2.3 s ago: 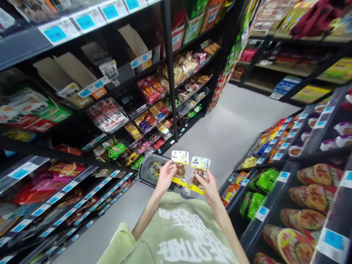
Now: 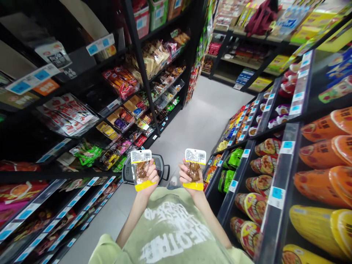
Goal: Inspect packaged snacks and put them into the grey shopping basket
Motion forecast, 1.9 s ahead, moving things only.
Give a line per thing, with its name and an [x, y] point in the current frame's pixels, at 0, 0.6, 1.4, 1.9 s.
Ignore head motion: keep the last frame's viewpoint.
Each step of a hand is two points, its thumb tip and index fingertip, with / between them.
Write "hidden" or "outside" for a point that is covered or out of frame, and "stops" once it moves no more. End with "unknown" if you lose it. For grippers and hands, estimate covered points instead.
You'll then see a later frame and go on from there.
yellow and white snack packet: [142, 169] [143, 169] [144, 167] [150, 160]
yellow and white snack packet: [194, 169] [187, 173] [177, 170] [178, 169]
left hand: [150, 165]/[152, 160] [150, 164]/[151, 160] [148, 162]/[152, 158] [145, 158]/[144, 155]
right hand: [195, 165]/[187, 164] [186, 164]/[184, 162] [176, 166]/[179, 160] [176, 164]/[180, 159]

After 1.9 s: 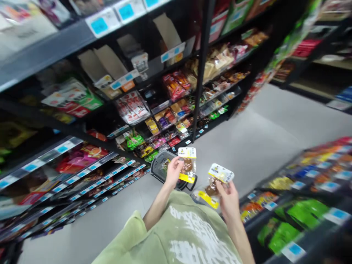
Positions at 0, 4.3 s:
grey shopping basket: [166, 169] [173, 163]
left hand: [184, 161]/[181, 157] [161, 164]/[163, 163]
right hand: [215, 180]/[219, 175] [190, 190]/[193, 193]

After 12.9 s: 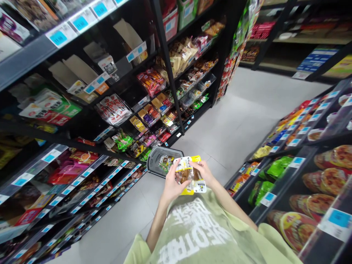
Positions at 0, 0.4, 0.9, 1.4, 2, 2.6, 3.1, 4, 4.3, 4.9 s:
yellow and white snack packet: [185, 175] [185, 175] [185, 175] [185, 175] [185, 175] [181, 176] stops
left hand: [190, 180]/[179, 159] [189, 181]/[176, 159] [189, 180]/[176, 160] [189, 180]/[175, 160] [189, 181]/[175, 160] [189, 180]/[177, 160] [189, 181]/[183, 163] [180, 177]/[180, 170] [181, 177]/[181, 169] [181, 176]/[175, 162]
right hand: [190, 163]/[188, 168] [190, 163]/[189, 168] [189, 162]/[189, 169] [188, 163]/[189, 169] [187, 164]/[186, 166] [184, 170]/[184, 167] [182, 170]/[181, 164] [185, 170]/[187, 169] [186, 169]/[187, 168] [188, 169]/[190, 170]

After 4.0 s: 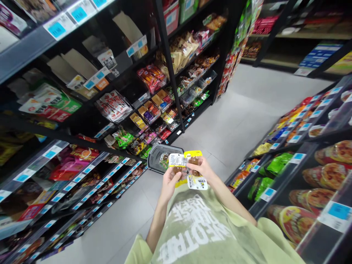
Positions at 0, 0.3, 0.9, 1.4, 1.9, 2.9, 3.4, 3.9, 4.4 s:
left hand: [181, 172]/[181, 165] [182, 171]/[181, 164] [182, 171]/[176, 157] [183, 173]/[174, 159] [181, 172]/[170, 159] [176, 169]/[168, 158] [174, 166]/[174, 157] [182, 164]/[174, 152] [177, 168]/[169, 159]
right hand: [186, 165]/[188, 164] [187, 164]/[188, 163] [188, 163]/[191, 165] [191, 161]/[187, 157] [190, 160]/[187, 158] [187, 166]/[185, 165] [183, 173]/[181, 166] [182, 169]/[182, 167] [182, 164]/[186, 162]

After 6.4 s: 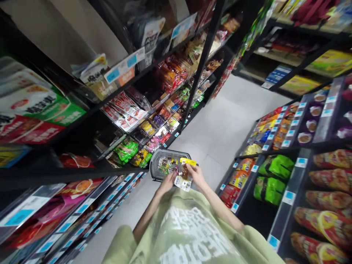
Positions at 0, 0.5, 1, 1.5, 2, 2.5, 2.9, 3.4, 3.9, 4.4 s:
yellow and white snack packet: [185, 174] [185, 180] [181, 187] [185, 184] [189, 185] [189, 184] [186, 182] stops
left hand: [175, 170]/[178, 172] [182, 176]/[182, 175] [179, 183]/[175, 178] [182, 189]/[176, 180] [190, 193]/[184, 183] [189, 193]/[184, 183] [185, 187]/[182, 183] [186, 188]/[183, 183] [186, 188]/[181, 183] [186, 190]/[182, 185]
right hand: [187, 164]/[184, 168] [182, 178]/[181, 172] [177, 190]/[176, 180] [190, 175]/[192, 170] [186, 176]/[185, 173] [192, 171]/[188, 176] [184, 180]/[183, 174] [185, 181]/[184, 177] [184, 187]/[184, 179] [185, 183]/[184, 176]

